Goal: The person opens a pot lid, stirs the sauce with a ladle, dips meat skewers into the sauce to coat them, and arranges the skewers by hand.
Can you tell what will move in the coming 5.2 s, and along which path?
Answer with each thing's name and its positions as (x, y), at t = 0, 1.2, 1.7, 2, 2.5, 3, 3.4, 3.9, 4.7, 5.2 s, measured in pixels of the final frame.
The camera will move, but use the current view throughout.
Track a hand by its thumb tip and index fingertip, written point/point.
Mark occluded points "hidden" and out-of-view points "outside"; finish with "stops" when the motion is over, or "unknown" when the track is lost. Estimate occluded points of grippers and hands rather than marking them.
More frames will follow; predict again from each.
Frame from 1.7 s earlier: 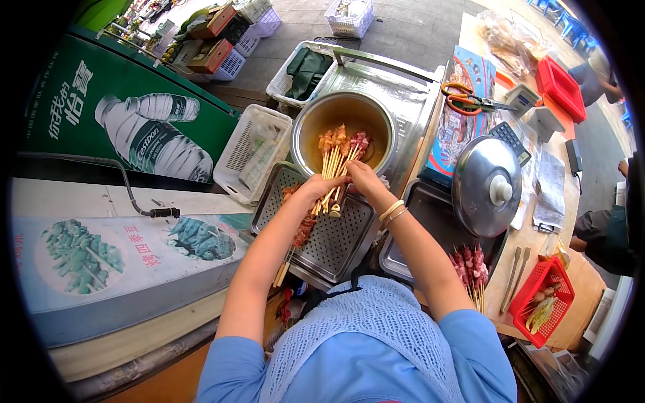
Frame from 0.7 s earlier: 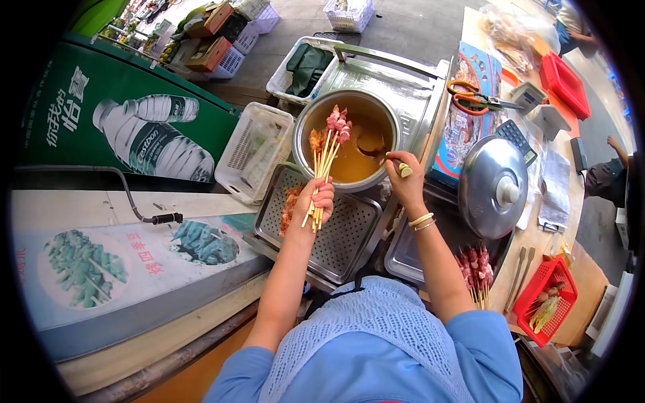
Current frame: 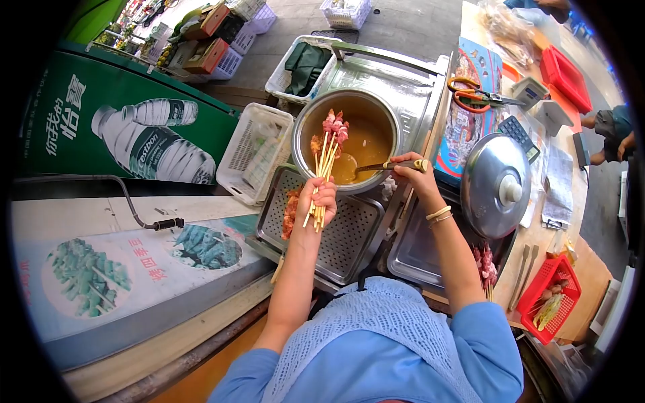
bunch of bamboo meat skewers: (326, 158) (329, 162) (333, 170) (333, 168) (320, 148) (322, 159) (323, 157) (324, 159) (318, 151) (309, 143)
metal ladle with cream handle: (377, 166) (384, 154) (392, 148) (380, 155) (394, 166) (366, 154) (383, 154) (388, 158) (388, 168) (382, 169)
left hand: (321, 178)/(329, 177) (331, 173)/(330, 178) (345, 186)/(342, 191) (346, 193)/(343, 193) (298, 191)/(295, 178) (294, 173)/(297, 161) (291, 180)/(293, 168) (293, 183)/(291, 174) (281, 172)/(279, 164) (268, 156)/(269, 149)
right hand: (397, 167)/(395, 160) (385, 167)/(388, 157) (406, 169)/(411, 156) (382, 182)/(381, 169) (421, 175)/(421, 168) (374, 182)/(376, 166) (381, 175)/(382, 163) (386, 175)/(387, 164) (390, 195)/(389, 182) (389, 209)/(397, 184)

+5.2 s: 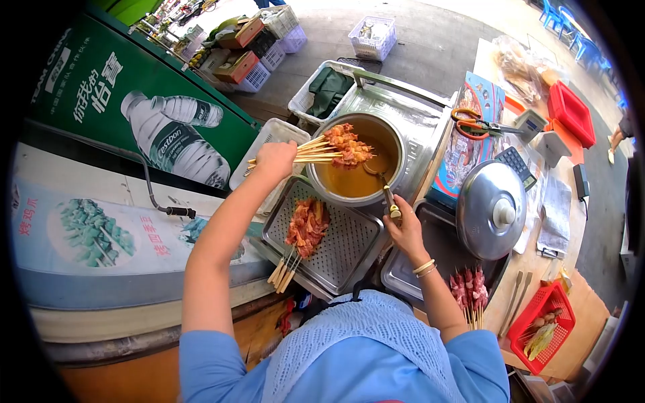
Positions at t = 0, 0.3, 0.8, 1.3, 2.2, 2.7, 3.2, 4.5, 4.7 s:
bunch of bamboo meat skewers: (322, 151) (321, 149) (321, 180) (291, 256) (314, 266) (305, 273) (305, 273) (316, 264) (315, 266)
left hand: (286, 159)/(287, 153) (281, 154)/(285, 146) (285, 207)/(283, 201) (281, 297)/(273, 287) (305, 291)/(294, 282) (273, 294)/(272, 292) (273, 287)/(272, 284) (307, 291)/(307, 295) (305, 290)/(309, 292)
right hand: (387, 218)/(396, 197) (387, 225)/(399, 202) (392, 240)/(399, 221) (388, 278)/(393, 260) (359, 317)/(361, 302) (355, 320)/(353, 307) (381, 325)/(383, 317) (307, 299)/(309, 304) (305, 294)/(304, 297)

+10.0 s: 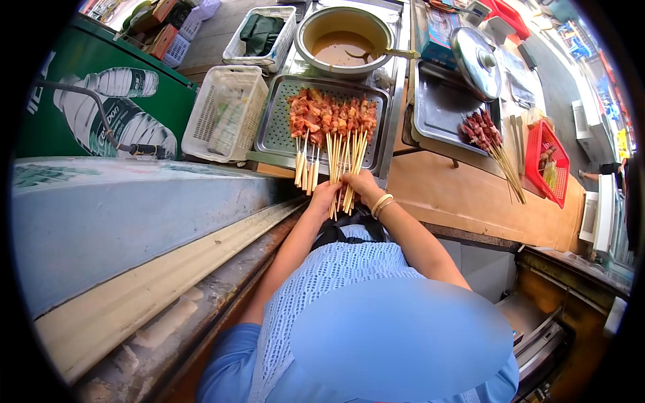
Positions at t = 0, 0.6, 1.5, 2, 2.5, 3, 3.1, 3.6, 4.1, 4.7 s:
right hand: (343, 176)/(343, 178) (345, 170)/(343, 174) (338, 174)/(339, 174) (338, 172)/(338, 174) (337, 174)/(338, 177) (333, 173)/(335, 171) (330, 171)/(333, 170) (332, 175)/(334, 169) (337, 175)/(338, 171) (347, 174)/(345, 175)

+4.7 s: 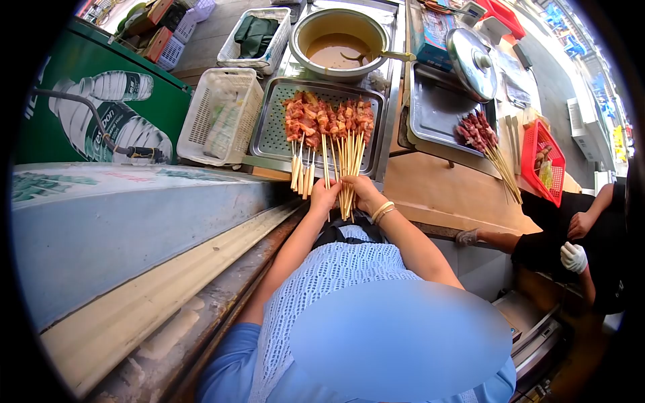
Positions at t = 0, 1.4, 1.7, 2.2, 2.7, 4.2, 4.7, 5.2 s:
left hand: (340, 182)/(337, 185) (343, 183)/(341, 188) (345, 181)/(343, 184) (346, 179)/(343, 184) (347, 176)/(348, 183) (359, 174)/(356, 181) (364, 173)/(363, 179) (367, 174)/(368, 176)
right hand: (344, 178)/(341, 178) (346, 181)/(345, 181) (349, 182)/(347, 181) (347, 185)/(346, 182) (353, 183)/(350, 182) (365, 183)/(363, 183) stops

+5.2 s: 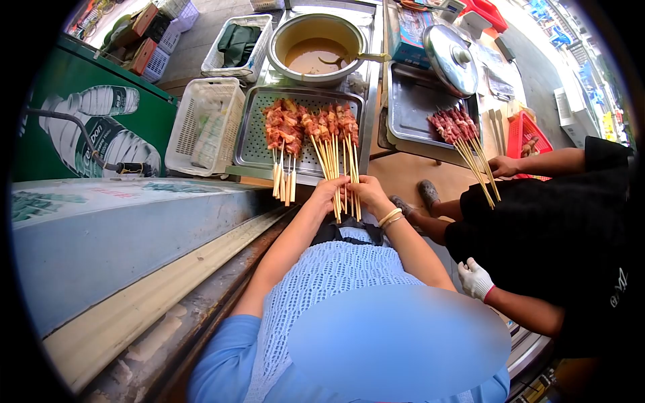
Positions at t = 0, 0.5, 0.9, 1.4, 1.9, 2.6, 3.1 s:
left hand: (347, 177)/(348, 179) (347, 176)/(347, 180) (345, 177)/(347, 179) (345, 176)/(346, 175) (331, 187)/(313, 174) (304, 229)/(303, 228) (318, 248)/(314, 251)
right hand: (348, 184)/(346, 183) (346, 183)/(343, 185) (347, 182)/(348, 182) (342, 184)/(344, 183) (340, 205)/(346, 206) (377, 219)/(376, 219) (410, 248)/(407, 247)

